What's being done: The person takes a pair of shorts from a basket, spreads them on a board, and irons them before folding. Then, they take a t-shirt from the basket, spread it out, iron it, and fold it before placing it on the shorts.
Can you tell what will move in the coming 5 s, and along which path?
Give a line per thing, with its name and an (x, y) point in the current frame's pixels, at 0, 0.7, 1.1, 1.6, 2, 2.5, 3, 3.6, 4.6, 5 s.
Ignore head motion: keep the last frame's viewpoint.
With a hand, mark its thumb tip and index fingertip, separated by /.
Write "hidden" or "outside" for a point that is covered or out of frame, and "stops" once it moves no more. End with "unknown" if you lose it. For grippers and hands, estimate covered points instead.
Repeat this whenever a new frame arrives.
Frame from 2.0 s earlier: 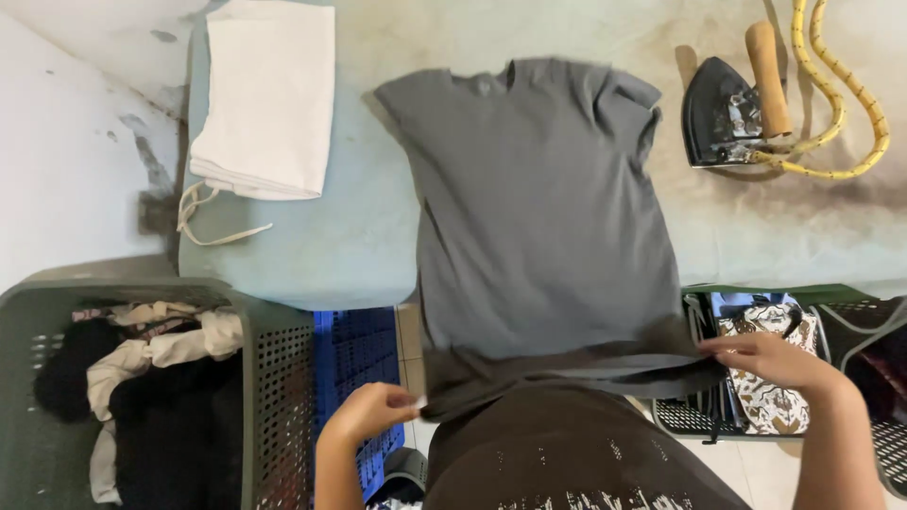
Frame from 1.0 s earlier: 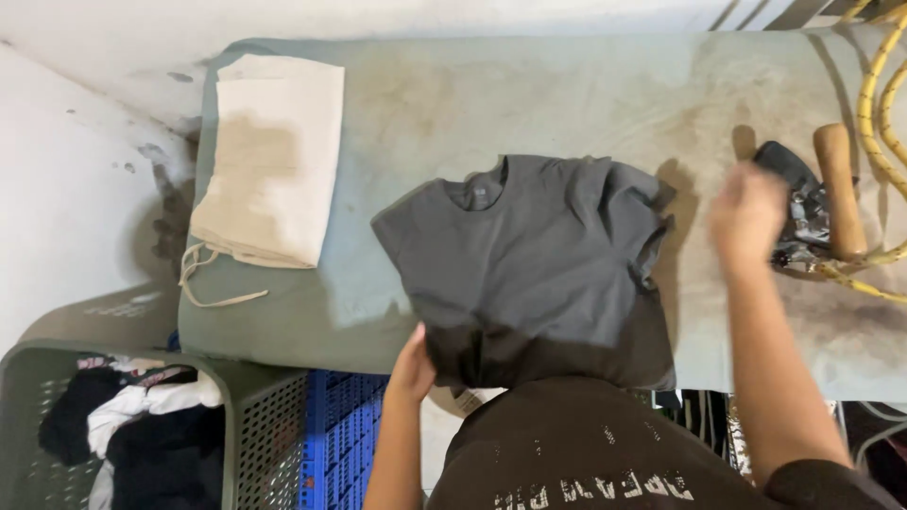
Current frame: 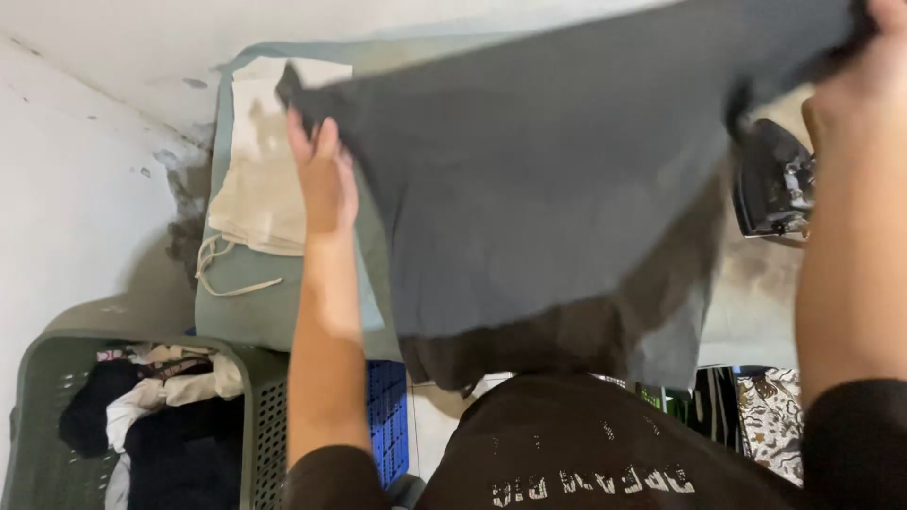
dark gray t-shirt: (553, 184) (550, 195) (558, 254) (553, 33) (562, 211) (552, 233) (536, 238) (536, 240) (547, 234) (511, 229)
black iron with wooden handle and yellow hose: (777, 177) (777, 177) (777, 177) (777, 177) (777, 177) (777, 177) (695, 199) (561, 84) (434, 254) (650, 262)
left hand: (337, 134)/(309, 106) (404, 292)/(403, 291) (427, 334)/(412, 327) (327, 102)/(329, 99) (435, 310)/(435, 315) (420, 346)/(421, 350) (399, 220)/(403, 224) (414, 148)/(404, 150) (429, 343)/(421, 344) (413, 331)/(407, 335)
right hand: outside (701, 269)/(699, 268) (727, 292)/(714, 291) (841, 12)/outside (723, 265)/(717, 261) (805, 252)/(811, 244) (739, 226)/(746, 217) (610, 127)/(617, 97) (473, 267)/(475, 248) (681, 250)/(674, 249)

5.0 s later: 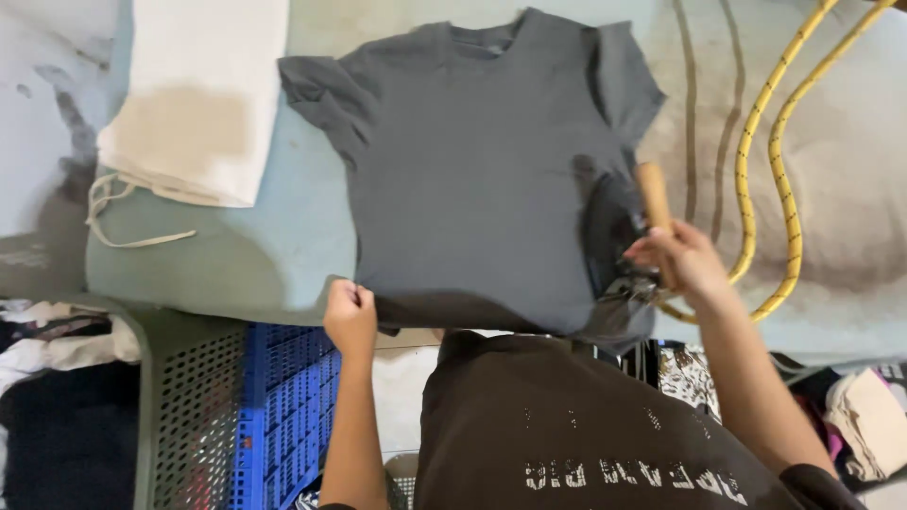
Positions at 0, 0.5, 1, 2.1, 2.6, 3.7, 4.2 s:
dark gray t-shirt: (482, 184) (497, 177) (501, 188) (509, 111) (490, 127) (568, 142) (597, 160)
black iron with wooden handle and yellow hose: (626, 238) (726, 222) (726, 222) (445, 106) (495, 153) (777, 107) (777, 107)
left hand: (362, 285)/(356, 289) (355, 241)/(349, 247) (327, 126)/(331, 144) (347, 192)/(335, 193) (315, 202)/(310, 200) (576, 228)/(573, 215) (438, 109)/(436, 104)
right hand: (650, 229)/(642, 226) (716, 195)/(720, 177) (690, 142)/(695, 138) (483, 152)/(473, 120) (523, 185)/(532, 161) (722, 273)/(707, 261) (734, 285)/(728, 283)

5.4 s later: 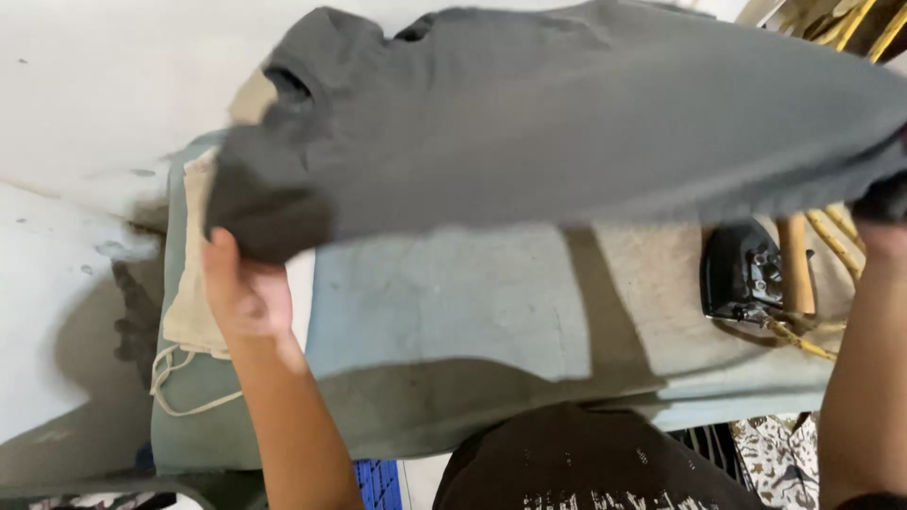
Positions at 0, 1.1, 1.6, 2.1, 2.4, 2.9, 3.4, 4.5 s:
dark gray t-shirt: (553, 127) (549, 264) (567, 272) (562, 262) (550, 263) (554, 263) (554, 263) (563, 269)
black iron with wooden handle and yellow hose: (751, 269) (781, 232) (821, 206) stops
left hand: (223, 238)/(224, 204) (328, 253)/(323, 252) (392, 222)/(376, 230) (376, 201)/(378, 210) (362, 202)/(371, 210) (372, 201)/(375, 210) (362, 204)/(359, 211) (339, 220)/(319, 189)
right hand: outside/(904, 140) (806, 235)/(835, 210) (738, 198)/(752, 189) (725, 200)/(737, 200) (712, 193)/(731, 192) (744, 157)/(745, 152) (743, 132)/(749, 127) (818, 197)/(828, 176)

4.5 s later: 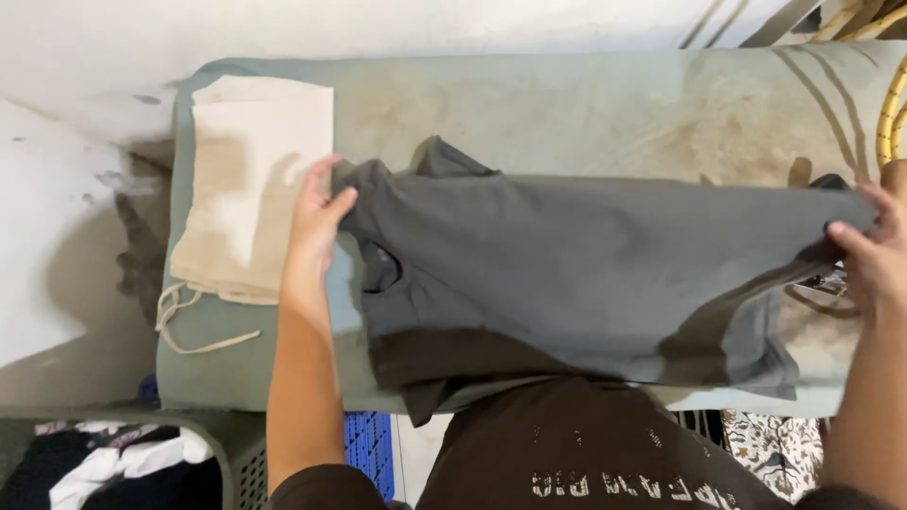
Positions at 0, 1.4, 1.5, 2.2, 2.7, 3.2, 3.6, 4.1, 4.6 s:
dark gray t-shirt: (574, 269) (591, 151) (570, 192) (566, 235) (562, 234) (564, 236) (564, 233) (573, 225) (573, 236)
left hand: (346, 194)/(326, 158) (333, 208)/(307, 220) (351, 248)/(328, 259) (355, 317)/(340, 298) (350, 316)/(342, 294) (506, 277)/(514, 263) (498, 274)/(496, 262) (395, 278)/(373, 255) (420, 187)/(408, 183)
right hand: (847, 224)/(861, 203) (869, 252)/(890, 251) (834, 270)/(857, 268) (766, 323)/(787, 307) (787, 339)/(798, 328) (733, 285)/(734, 284) (733, 277)/(743, 260) (670, 277)/(674, 263) (478, 233)/(478, 209)

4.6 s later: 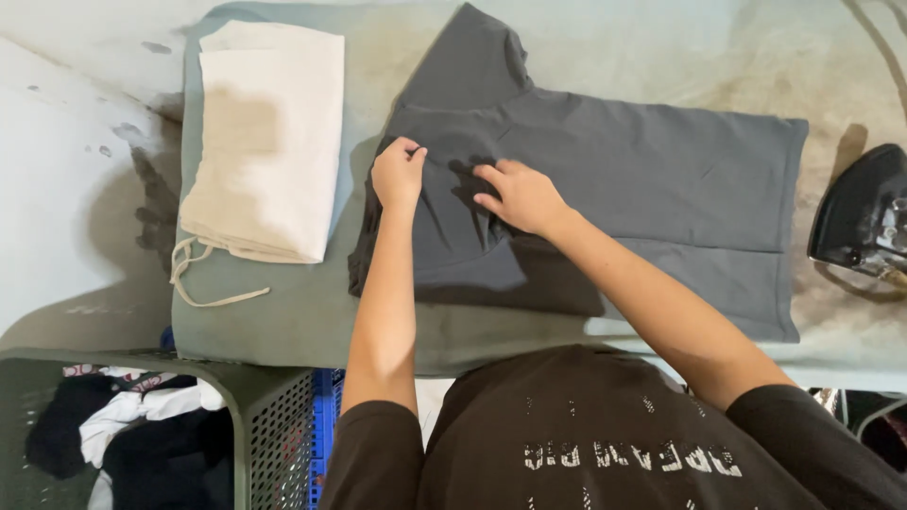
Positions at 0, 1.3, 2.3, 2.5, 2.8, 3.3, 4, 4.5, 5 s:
dark gray t-shirt: (581, 205) (567, 215) (577, 209) (580, 218) (589, 224) (570, 259) (566, 260) (573, 266) (572, 254)
left hand: (423, 152)/(411, 148) (390, 247)/(369, 221) (386, 149)/(365, 136) (403, 107)/(392, 108) (425, 85)/(418, 82) (375, 205)/(371, 194) (394, 189)/(383, 187) (405, 195)/(385, 185) (509, 246)/(504, 212)
right hand: (480, 200)/(481, 176) (492, 261)/(478, 249) (679, 171)/(684, 153) (746, 169)/(762, 139) (777, 161)/(789, 140) (801, 287)/(794, 274) (506, 218)/(504, 186) (555, 232)/(565, 206) (771, 286)/(805, 286)

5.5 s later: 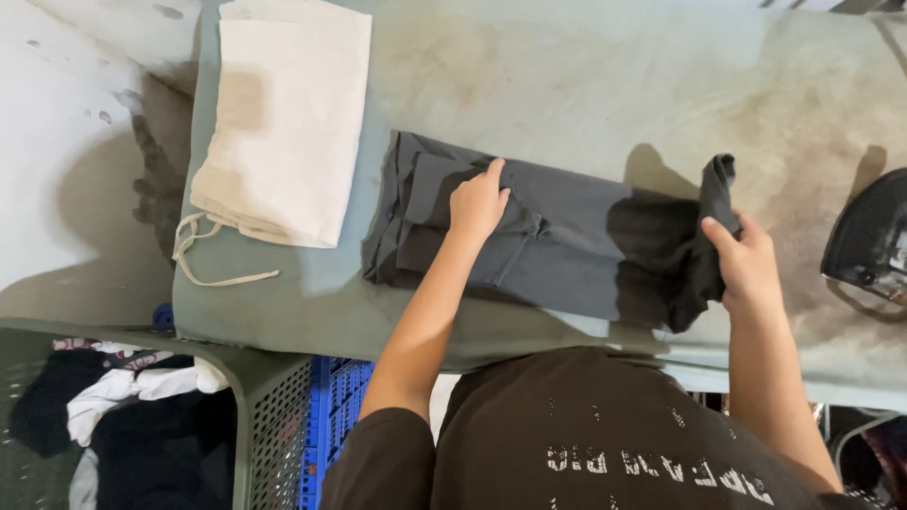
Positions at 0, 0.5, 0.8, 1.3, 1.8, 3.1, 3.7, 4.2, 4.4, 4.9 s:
dark gray t-shirt: (553, 238) (504, 217) (485, 218) (483, 224) (473, 220) (586, 219) (575, 228) (565, 232) (559, 231) (554, 230)
black iron with wooden handle and yellow hose: (870, 237) (870, 237) (870, 237) (870, 237) (870, 237) (883, 253) (653, 163) (655, 176) (655, 226) (581, 245)
left hand: (506, 187)/(500, 169) (507, 197)/(506, 178) (446, 196)/(455, 187) (388, 188)/(382, 159) (458, 195)/(490, 189) (503, 117)/(499, 106) (520, 123)/(511, 116) (497, 124)/(486, 118) (487, 169)/(473, 163) (515, 327)/(512, 318)
right hand: (712, 222)/(715, 210) (599, 213)/(599, 174) (536, 238)/(537, 197) (587, 234)/(602, 209) (542, 292)/(522, 268) (887, 262)/outside (679, 170)/(679, 151) (673, 181)/(691, 142) (667, 235)/(670, 211) (600, 249)/(613, 201)

